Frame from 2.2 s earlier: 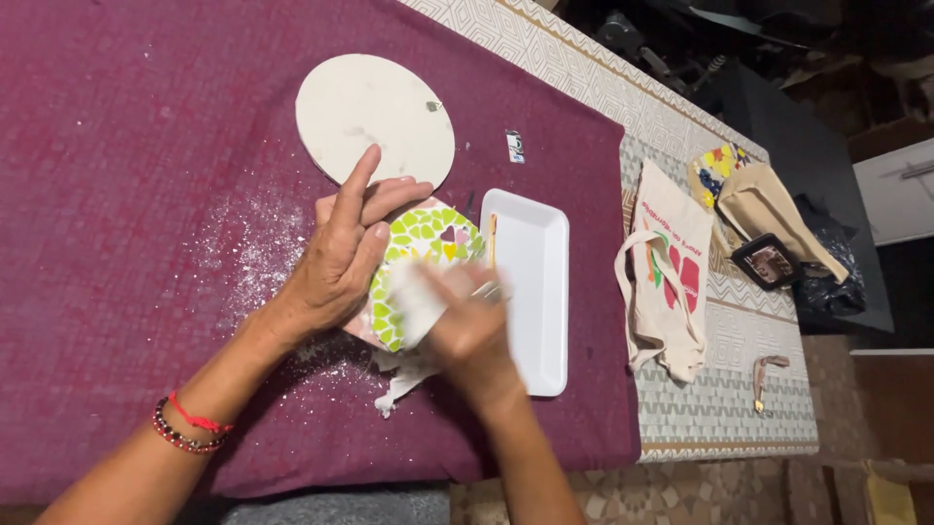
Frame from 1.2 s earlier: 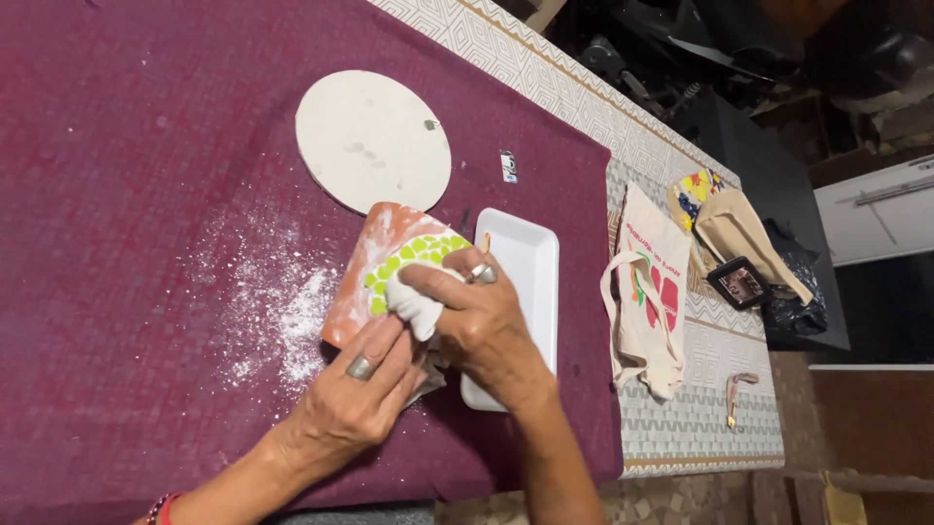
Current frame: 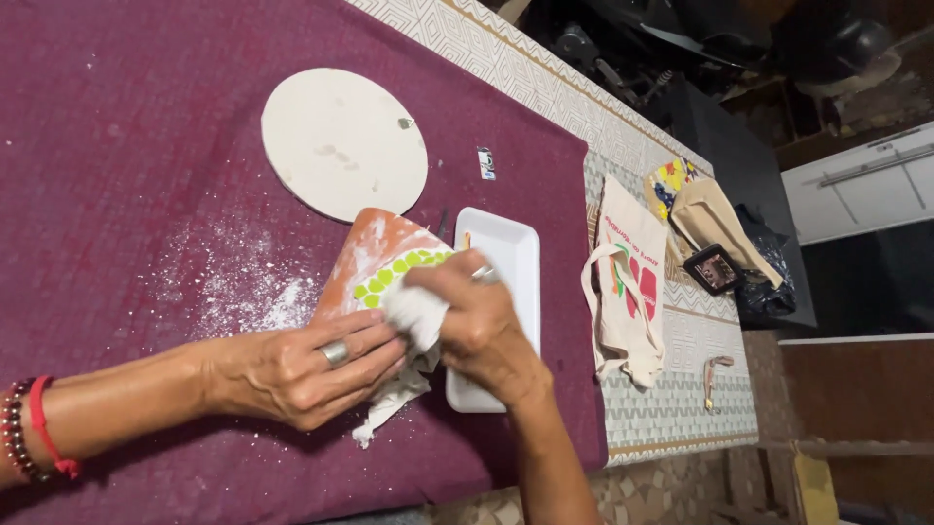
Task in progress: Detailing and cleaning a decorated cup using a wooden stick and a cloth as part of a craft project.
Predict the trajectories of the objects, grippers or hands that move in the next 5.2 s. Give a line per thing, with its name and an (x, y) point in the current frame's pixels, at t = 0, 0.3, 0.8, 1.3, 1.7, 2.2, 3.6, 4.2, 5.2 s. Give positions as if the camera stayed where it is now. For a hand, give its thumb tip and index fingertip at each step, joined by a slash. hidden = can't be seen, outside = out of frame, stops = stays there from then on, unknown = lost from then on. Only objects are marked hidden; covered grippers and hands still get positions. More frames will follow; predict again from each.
terracotta cup with green and yellow mosaic: (379, 277) (381, 278) (382, 278) (383, 280) (384, 284) (383, 289) (365, 321) (390, 301) (417, 298)
white wiping cloth: (414, 312) (416, 315) (421, 315) (426, 310) (435, 298) (441, 275) (363, 272) (415, 248) (471, 253)
left hand: (374, 379)/(400, 365) (378, 380)/(407, 371) (402, 389)/(412, 376) (401, 388)/(416, 373) (399, 390)/(419, 373) (397, 386)/(418, 372) (402, 398)/(424, 386) (403, 400)/(421, 384) (419, 390)/(437, 377)
right hand: (410, 314)/(412, 283) (408, 311)/(407, 302) (399, 329)/(415, 304) (440, 307)/(417, 289) (408, 320)/(417, 291) (427, 273)/(442, 264) (403, 289)/(390, 297) (398, 269)/(405, 235) (462, 268)/(454, 262)

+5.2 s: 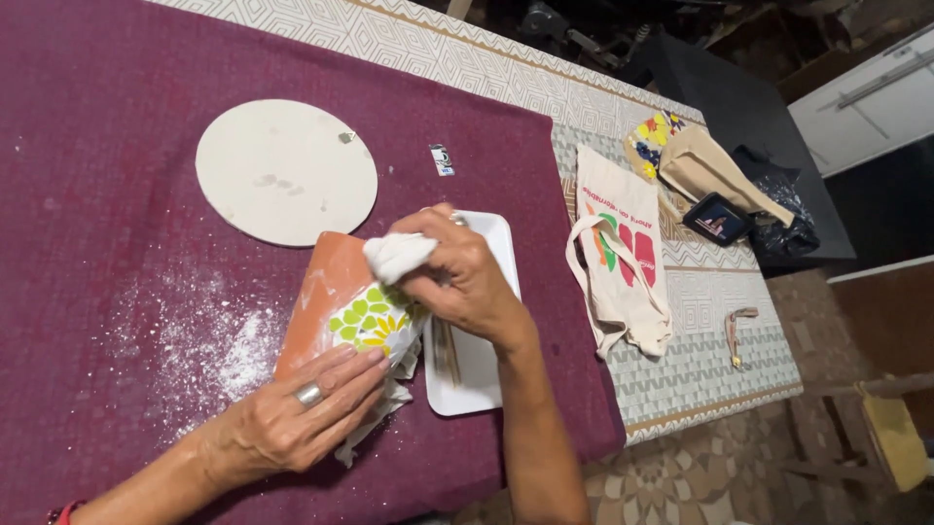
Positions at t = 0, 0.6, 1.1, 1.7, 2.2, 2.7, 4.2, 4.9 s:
terracotta cup with green and yellow mosaic: (350, 311) (357, 307) (356, 308) (354, 306) (354, 306) (361, 310) (328, 314) (331, 313)
white wiping cloth: (397, 255) (404, 246) (391, 240) (394, 224) (378, 234) (425, 242) (368, 314) (374, 322)
left hand: (367, 404)/(383, 387) (367, 406)/(383, 387) (371, 408)/(383, 389) (365, 411)/(379, 386) (366, 408)/(379, 386) (367, 413)/(383, 390) (341, 246)/(357, 227) (343, 254)/(357, 228)
right hand: (391, 271)/(379, 267) (396, 269)/(390, 253) (387, 258)/(374, 248) (388, 233)/(405, 254) (368, 244)/(372, 254) (417, 269)/(408, 259) (363, 312)/(366, 297) (374, 324)/(368, 324)

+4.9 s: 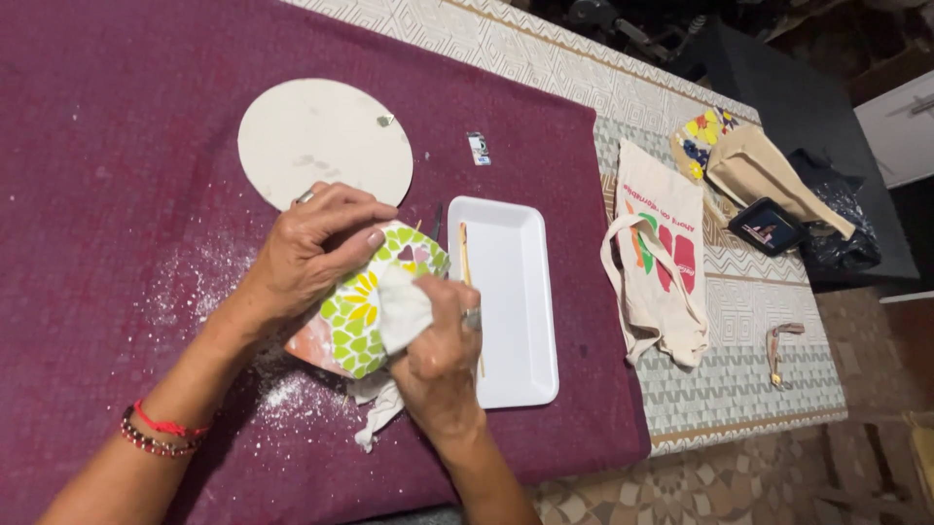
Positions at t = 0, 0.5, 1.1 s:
white wiping cloth: (403, 308) (409, 314) (409, 329)
right hand: (403, 310)/(397, 310) (386, 315)/(399, 301) (391, 328)/(388, 326)

